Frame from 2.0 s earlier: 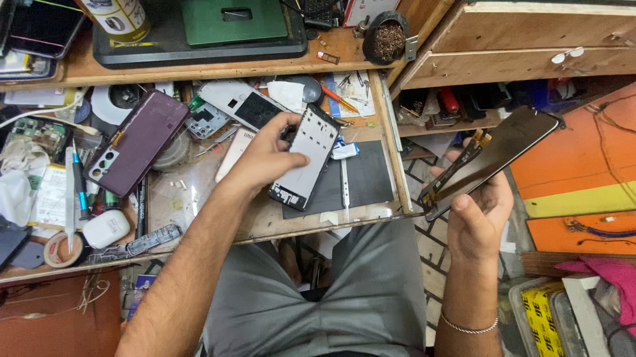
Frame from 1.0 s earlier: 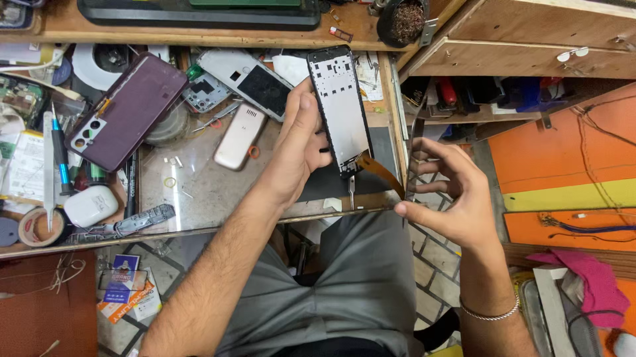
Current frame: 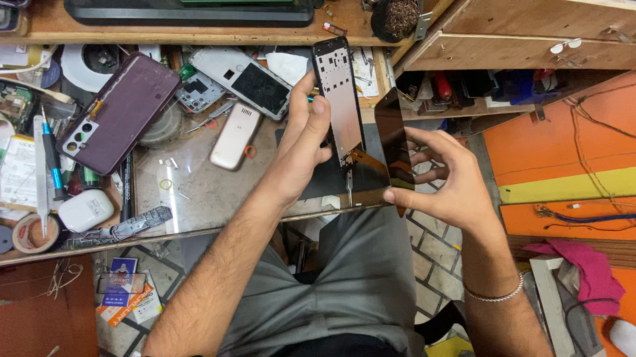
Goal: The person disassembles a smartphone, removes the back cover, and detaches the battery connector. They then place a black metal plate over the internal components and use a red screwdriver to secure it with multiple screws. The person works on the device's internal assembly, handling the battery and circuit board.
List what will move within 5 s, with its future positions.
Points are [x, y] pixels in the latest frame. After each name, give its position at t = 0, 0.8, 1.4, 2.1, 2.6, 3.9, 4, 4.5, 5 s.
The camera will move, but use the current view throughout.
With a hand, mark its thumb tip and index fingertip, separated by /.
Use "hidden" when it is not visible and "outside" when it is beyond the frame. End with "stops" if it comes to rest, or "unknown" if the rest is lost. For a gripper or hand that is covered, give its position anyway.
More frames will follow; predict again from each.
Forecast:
black phone display panel with flex cable: [395, 147] [389, 148] [376, 138] [372, 111] [371, 106] [382, 109] [379, 108] [371, 100] [364, 106]
left hand: [315, 101]/[314, 70] [327, 105]/[324, 72] [336, 104]/[329, 71] [367, 139]/[320, 70] [371, 167]/[313, 73] [329, 113]/[329, 74] [331, 114]/[331, 74] [324, 112]/[332, 66] [330, 118]/[329, 73]
right hand: [388, 197]/[404, 133] [383, 196]/[398, 133] [376, 155]/[379, 118] [376, 137]/[378, 103] [374, 133]/[376, 101] [377, 151]/[379, 102] [375, 150]/[378, 101] [365, 144]/[372, 91] [360, 150]/[370, 93]

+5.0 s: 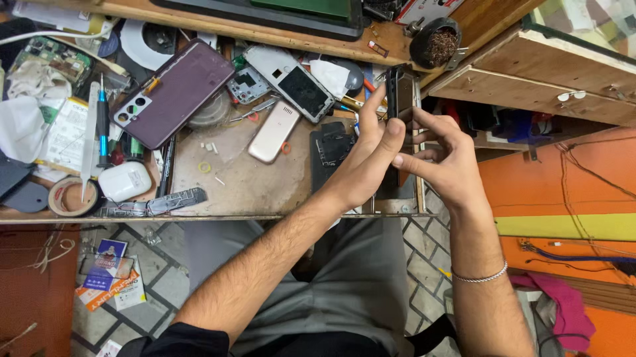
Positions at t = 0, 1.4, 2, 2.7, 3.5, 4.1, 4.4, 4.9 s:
opened smartphone body with battery and circuit boards: [393, 111] [358, 118] [365, 138] [366, 140] [341, 167] [349, 179] [350, 178] [358, 154]
black phone display panel with flex cable: [404, 121] [373, 125] [369, 137] [369, 138] [343, 166] [351, 179] [351, 178] [359, 153]
small white tissue: [330, 76] [330, 76] [330, 76] [330, 76] [325, 68] [356, 87] [347, 90] [392, 88]
left hand: [391, 126]/[379, 85] [376, 135]/[348, 95] [363, 114]/[367, 103] [359, 120]/[361, 106] [334, 130]/[344, 126] [353, 127]/[358, 128] [353, 129]/[351, 134] [357, 119]/[366, 113]
right hand: [395, 161]/[410, 110] [393, 165]/[395, 151] [393, 166]/[395, 156] [395, 172]/[398, 161] [332, 85]/[330, 70] [366, 119]/[357, 100] [372, 123]/[363, 112] [404, 119]/[394, 96]

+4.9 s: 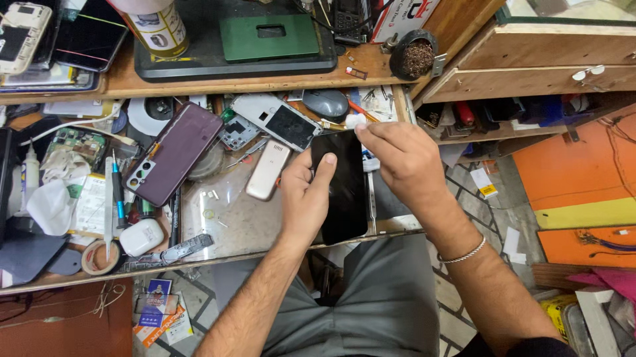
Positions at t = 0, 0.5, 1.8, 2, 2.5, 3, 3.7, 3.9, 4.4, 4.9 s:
opened smartphone body with battery and circuit boards: [340, 186] [333, 178] [320, 159] [320, 161] [315, 163] [292, 192] [278, 215] [283, 216] [284, 212] [284, 201]
black phone display panel with flex cable: [341, 185] [334, 178] [321, 158] [321, 160] [316, 162] hidden hidden hidden hidden hidden
small white tissue: [356, 122] [349, 145] [333, 203] [344, 213] [355, 213] [344, 167] [337, 160] stops
left hand: [331, 155]/[341, 147] [317, 152]/[326, 147] [293, 146]/[305, 141] [293, 143]/[303, 140] [288, 147]/[297, 136] [274, 148]/[301, 147] [242, 172]/[302, 172] [248, 178]/[307, 183] [283, 190]/[293, 179] [287, 189]/[286, 177]
right hand: [378, 147]/[359, 129] [362, 154]/[350, 141] [334, 216]/[326, 209] [352, 222]/[344, 214] [362, 198]/[362, 193] [366, 167]/[359, 151] [335, 180]/[328, 166] [324, 186]/[315, 170] [322, 194]/[317, 174] [319, 198]/[318, 190]

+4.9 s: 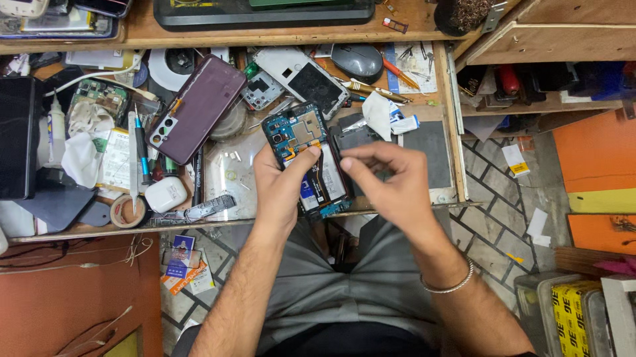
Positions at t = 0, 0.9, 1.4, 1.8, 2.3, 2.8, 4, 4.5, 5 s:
opened smartphone body with battery and circuit boards: [309, 162] [318, 152] [316, 150] [338, 157] [379, 186] [377, 193] [384, 190] [392, 185] [393, 189]
left hand: [314, 149]/[313, 135] [333, 131]/[315, 118] [326, 122]/[308, 114] [319, 143]/[297, 119] [366, 165]/[379, 165] [372, 159]/[386, 158] [370, 166]/[380, 152] [382, 177]/[389, 152] [385, 178]/[390, 153]
right hand: [348, 162]/[346, 154] [345, 145]/[346, 121] [348, 167]/[358, 139] [379, 147]/[401, 113] [404, 167]/[425, 105] [400, 167]/[404, 131] [399, 162]/[415, 154] [404, 166]/[431, 147] [404, 169]/[423, 160]

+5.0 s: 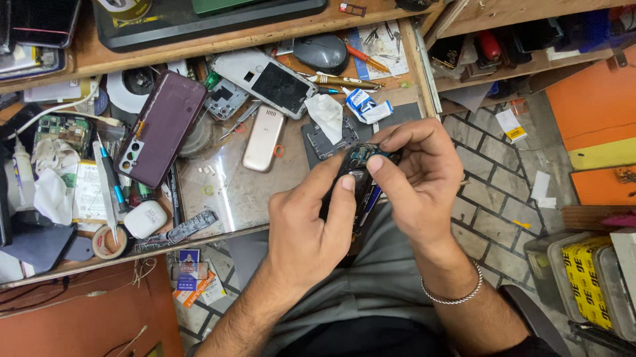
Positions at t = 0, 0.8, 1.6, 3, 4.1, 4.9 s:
opened smartphone body with battery and circuit boards: [362, 184] [357, 181] [361, 182] [346, 204] [343, 201] [346, 195]
left hand: [348, 177]/[351, 149] [348, 174]/[349, 145] [349, 180]/[351, 157] [325, 173]/[337, 155] [330, 167]/[333, 157] [335, 174]/[334, 157]
right hand: [373, 161]/[391, 149] [371, 158]/[376, 152] [372, 166]/[415, 146] [374, 166]/[378, 141] [353, 170]/[355, 156] [356, 174]/[362, 166]

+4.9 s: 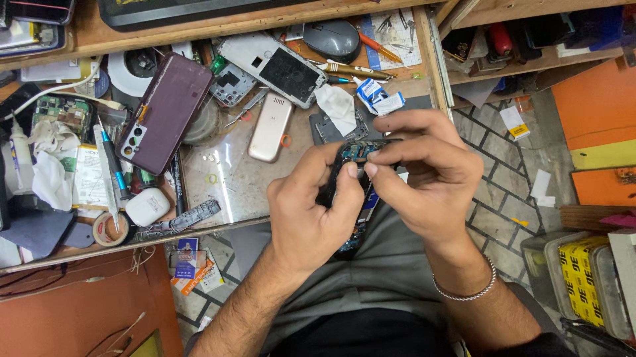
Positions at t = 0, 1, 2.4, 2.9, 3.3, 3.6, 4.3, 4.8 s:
opened smartphone body with battery and circuit boards: [362, 186] [383, 178] [364, 164] [362, 159] [364, 148] [369, 144] [380, 135] [385, 136]
left hand: [352, 164]/[350, 148] [372, 189]/[368, 163] [358, 154]/[347, 140] [357, 126]/[352, 112] [361, 115]/[358, 103] [364, 121]/[360, 102] [373, 133]/[368, 107] [378, 138]/[373, 111]
right hand: [372, 166]/[379, 157] [392, 180]/[433, 145] [377, 148]/[405, 122] [372, 125]/[403, 97] [376, 115]/[404, 92] [380, 118]/[414, 92] [392, 126]/[434, 103] [398, 129]/[442, 115]

